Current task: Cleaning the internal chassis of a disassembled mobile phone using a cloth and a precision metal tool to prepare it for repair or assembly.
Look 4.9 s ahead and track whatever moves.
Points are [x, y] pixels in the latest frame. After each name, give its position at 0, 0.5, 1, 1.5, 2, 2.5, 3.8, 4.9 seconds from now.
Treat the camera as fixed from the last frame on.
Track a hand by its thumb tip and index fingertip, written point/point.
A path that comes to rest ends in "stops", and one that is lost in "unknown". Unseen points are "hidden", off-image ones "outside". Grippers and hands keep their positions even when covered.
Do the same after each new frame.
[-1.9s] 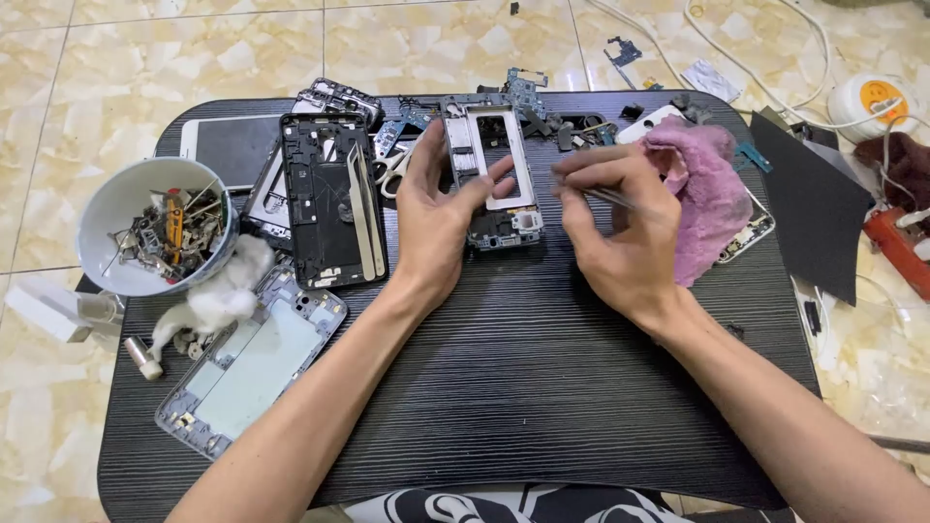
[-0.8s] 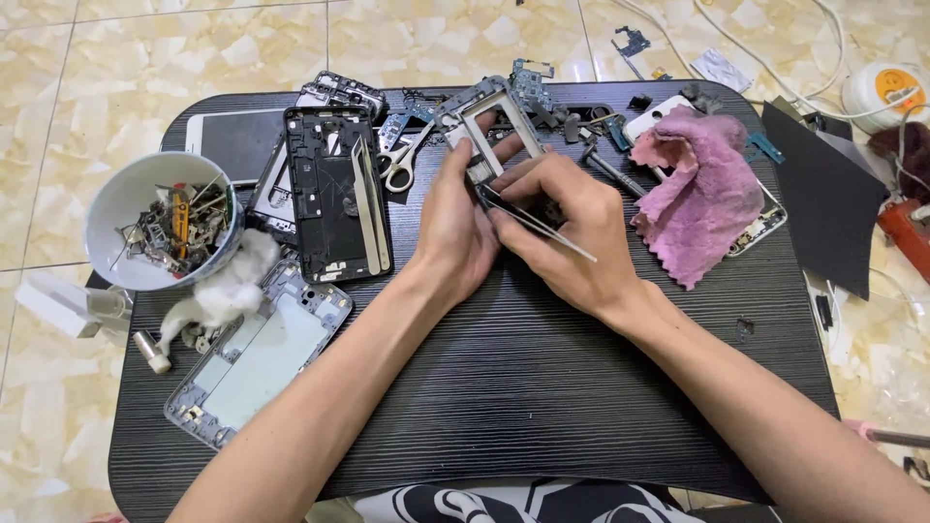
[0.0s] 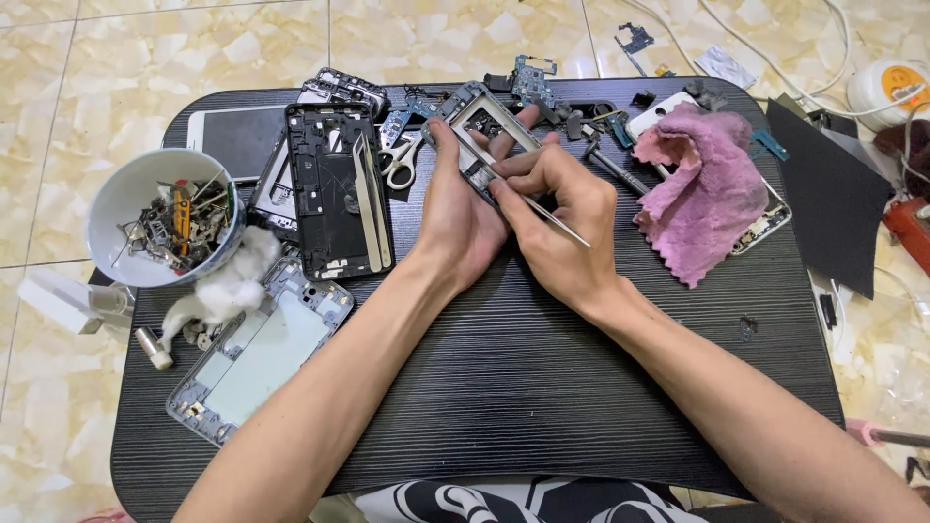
metal precision tweezers: [543, 212] [547, 210] [542, 215] [542, 217] [534, 226] [540, 219] [545, 208] [533, 230]
left hand: [423, 121]/[478, 146] [426, 129]/[482, 126] [428, 131]/[481, 112] stops
right hand: [495, 180]/[512, 195] [497, 180]/[516, 197] [488, 190]/[507, 203] [487, 188]/[506, 204] [476, 194]/[496, 214] [488, 184]/[506, 202] [490, 187]/[509, 201] [474, 196]/[493, 213]

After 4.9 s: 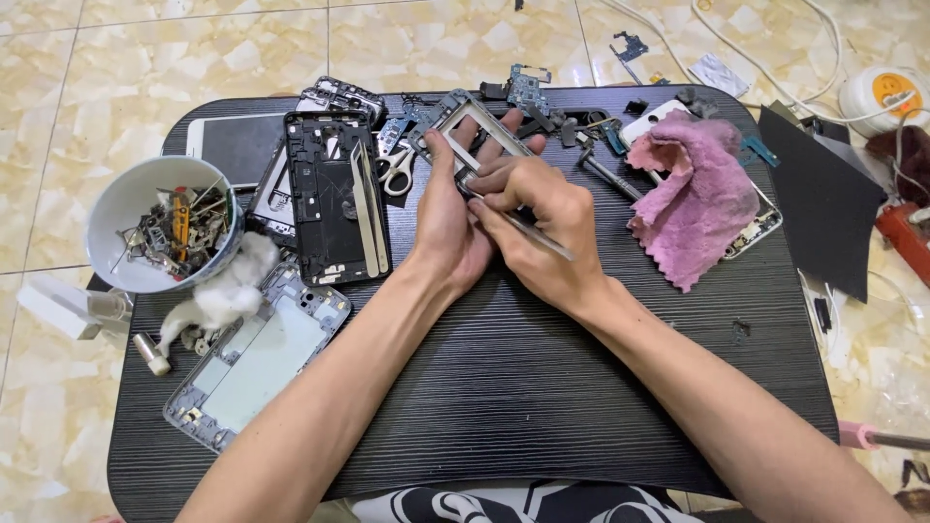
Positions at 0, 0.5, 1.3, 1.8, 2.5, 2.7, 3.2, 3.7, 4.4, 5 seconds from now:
metal precision tweezers: [529, 230] [532, 218] [550, 197] [533, 209] [546, 201] [537, 209] [530, 215] [535, 210] [528, 221] [545, 205]
left hand: [417, 131]/[475, 113] [422, 131]/[476, 113] [422, 130]/[474, 118] [384, 128]/[470, 110] [385, 133]/[471, 110] stops
right hand: [470, 195]/[489, 213] [479, 183]/[498, 201] [496, 177]/[511, 195] [473, 187]/[489, 201] [490, 179]/[503, 195] [475, 185]/[493, 201] [474, 189]/[492, 207] [478, 188]/[491, 204] [465, 196]/[485, 213] [487, 180]/[503, 196]

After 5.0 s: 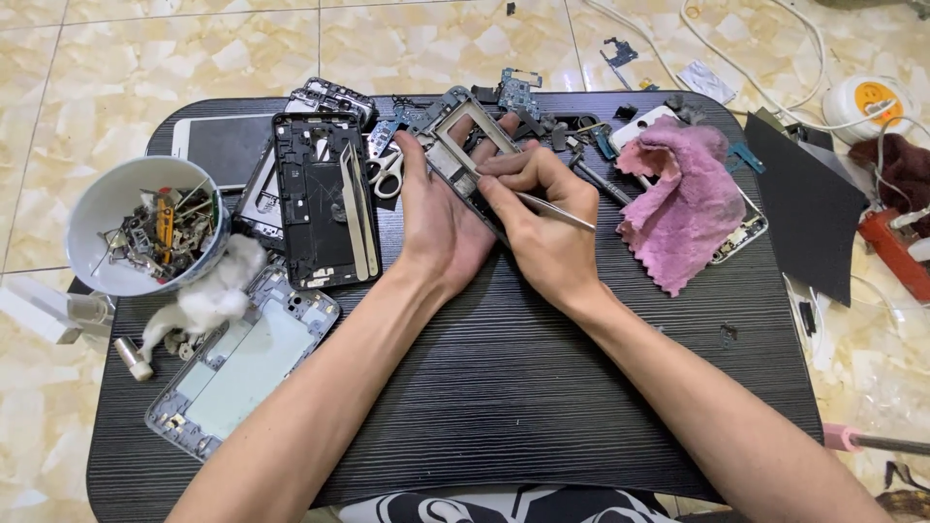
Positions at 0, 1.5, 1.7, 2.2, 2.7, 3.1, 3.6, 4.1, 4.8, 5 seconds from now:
gray phone chassis frame: [477, 160] [477, 159] [476, 156] [477, 156] [479, 154] [475, 159] [485, 164] [487, 136] [508, 179] [521, 185]
metal precision tweezers: [541, 205] [541, 202] [532, 213] [531, 215] [525, 221] [543, 201] [597, 217] [580, 225] [563, 235] [569, 226]
left hand: [382, 136]/[468, 111] [384, 134]/[468, 112] [383, 134]/[469, 113] [384, 134]/[473, 112] [382, 137]/[468, 115] [385, 137]/[472, 109] [389, 129]/[464, 100] [372, 127]/[440, 82] [427, 116]/[466, 124] [477, 154]/[467, 151]
right hand: [482, 180]/[498, 196] [481, 179]/[497, 197] [470, 189]/[491, 207] [464, 192]/[483, 206] [457, 199]/[479, 211] [482, 181]/[496, 194] [572, 149]/[546, 161] [493, 208]/[519, 181] [549, 209]/[541, 182] [561, 182]/[550, 175]

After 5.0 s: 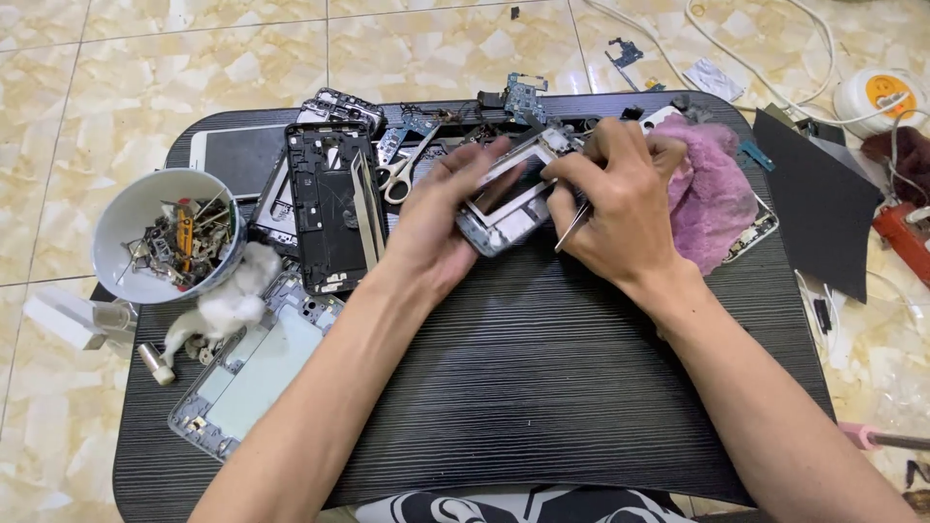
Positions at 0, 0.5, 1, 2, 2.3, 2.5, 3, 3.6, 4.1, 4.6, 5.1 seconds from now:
gray phone chassis frame: [523, 186] [528, 195] [494, 178] [474, 184] [472, 186] stops
metal precision tweezers: [571, 227] [583, 218] [637, 199] [552, 210] [552, 210] [552, 210] [543, 216] [548, 207] [546, 217] [553, 210] [553, 203]
left hand: [478, 155]/[468, 153] [493, 160]/[528, 154] [483, 184]/[459, 140] [435, 136]/[482, 115] [437, 140]/[480, 121] [433, 137]/[481, 123] [362, 144]/[476, 129] stops
right hand: [563, 183]/[551, 176] [560, 146]/[543, 140] [652, 140]/[586, 146] [509, 177]/[525, 190] [504, 174]/[522, 192] [505, 177]/[520, 194] [499, 181]/[512, 200] [505, 177]/[516, 195] [498, 185]/[511, 205] [503, 183]/[516, 202] [510, 177]/[520, 194]

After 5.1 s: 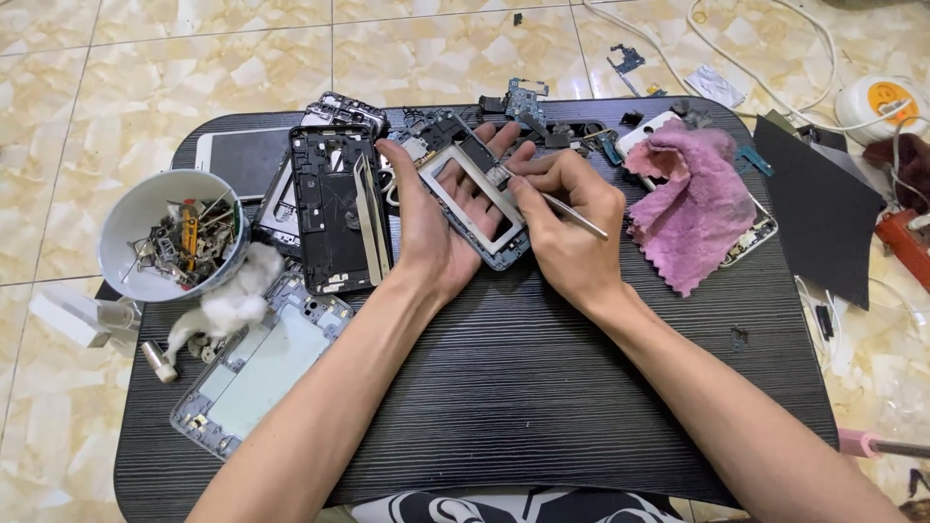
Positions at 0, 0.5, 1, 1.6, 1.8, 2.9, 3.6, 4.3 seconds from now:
gray phone chassis frame: [471, 190] [466, 191] [463, 191] [475, 186] [482, 172] [475, 175] [470, 171] [470, 170]
metal precision tweezers: [558, 203] [557, 208] [545, 221] [568, 203] [579, 202] [565, 207] [551, 198] [561, 197]
left hand: [367, 145]/[487, 126] [364, 146]/[485, 125] [366, 144]/[487, 124] [429, 140]/[490, 139] [494, 186]/[497, 139] [496, 198]/[487, 157] [492, 191]/[472, 158] [494, 194]/[474, 156]
right hand: [515, 178]/[526, 195] [510, 180]/[521, 197] [497, 191]/[512, 209] [526, 176]/[535, 190] [531, 175]/[543, 187] [517, 191]/[535, 203] [509, 180]/[520, 195] [513, 175]/[524, 191]

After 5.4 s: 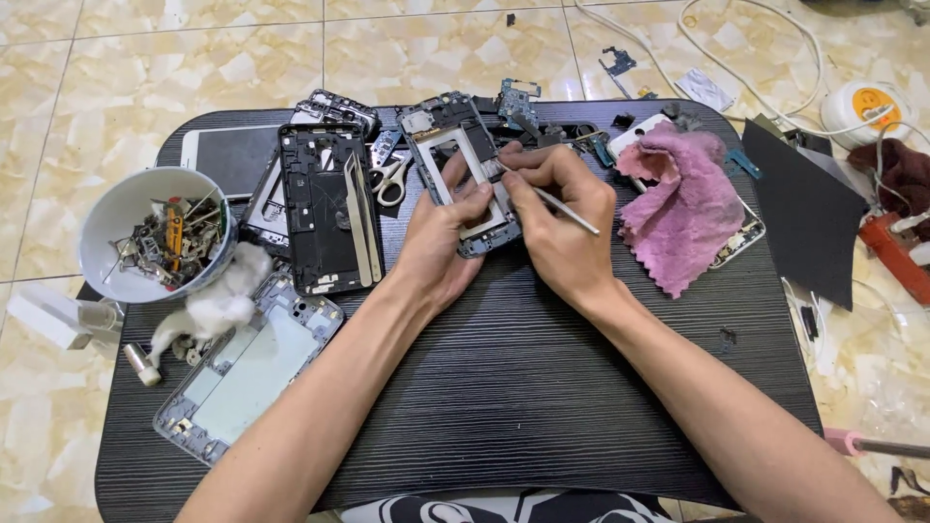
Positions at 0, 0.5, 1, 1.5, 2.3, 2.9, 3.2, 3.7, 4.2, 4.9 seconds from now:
gray phone chassis frame: [459, 174] [458, 175] [462, 170] [459, 171] [460, 172] [433, 180] [430, 179] [444, 179] [457, 179] [475, 179]
metal precision tweezers: [551, 199] [552, 207] [551, 199] [542, 202] [551, 197] [553, 211] [562, 204] [583, 238] stops
left hand: [485, 193]/[470, 149] [490, 184]/[470, 143] [491, 184]/[464, 145] [488, 183]/[468, 144] [490, 185]/[467, 144] [459, 190]/[437, 149] [459, 191]/[440, 153] [467, 194]/[457, 152] [485, 192]/[472, 151] [492, 197]/[471, 150]
right hand: [509, 174]/[517, 190] [509, 172]/[516, 192] [505, 172]/[519, 190] [500, 178]/[513, 195] [509, 170]/[519, 188] [517, 185]/[514, 187] [566, 195]/[543, 166] [585, 198]/[534, 179] [545, 133]/[567, 138] [540, 122]/[548, 124]

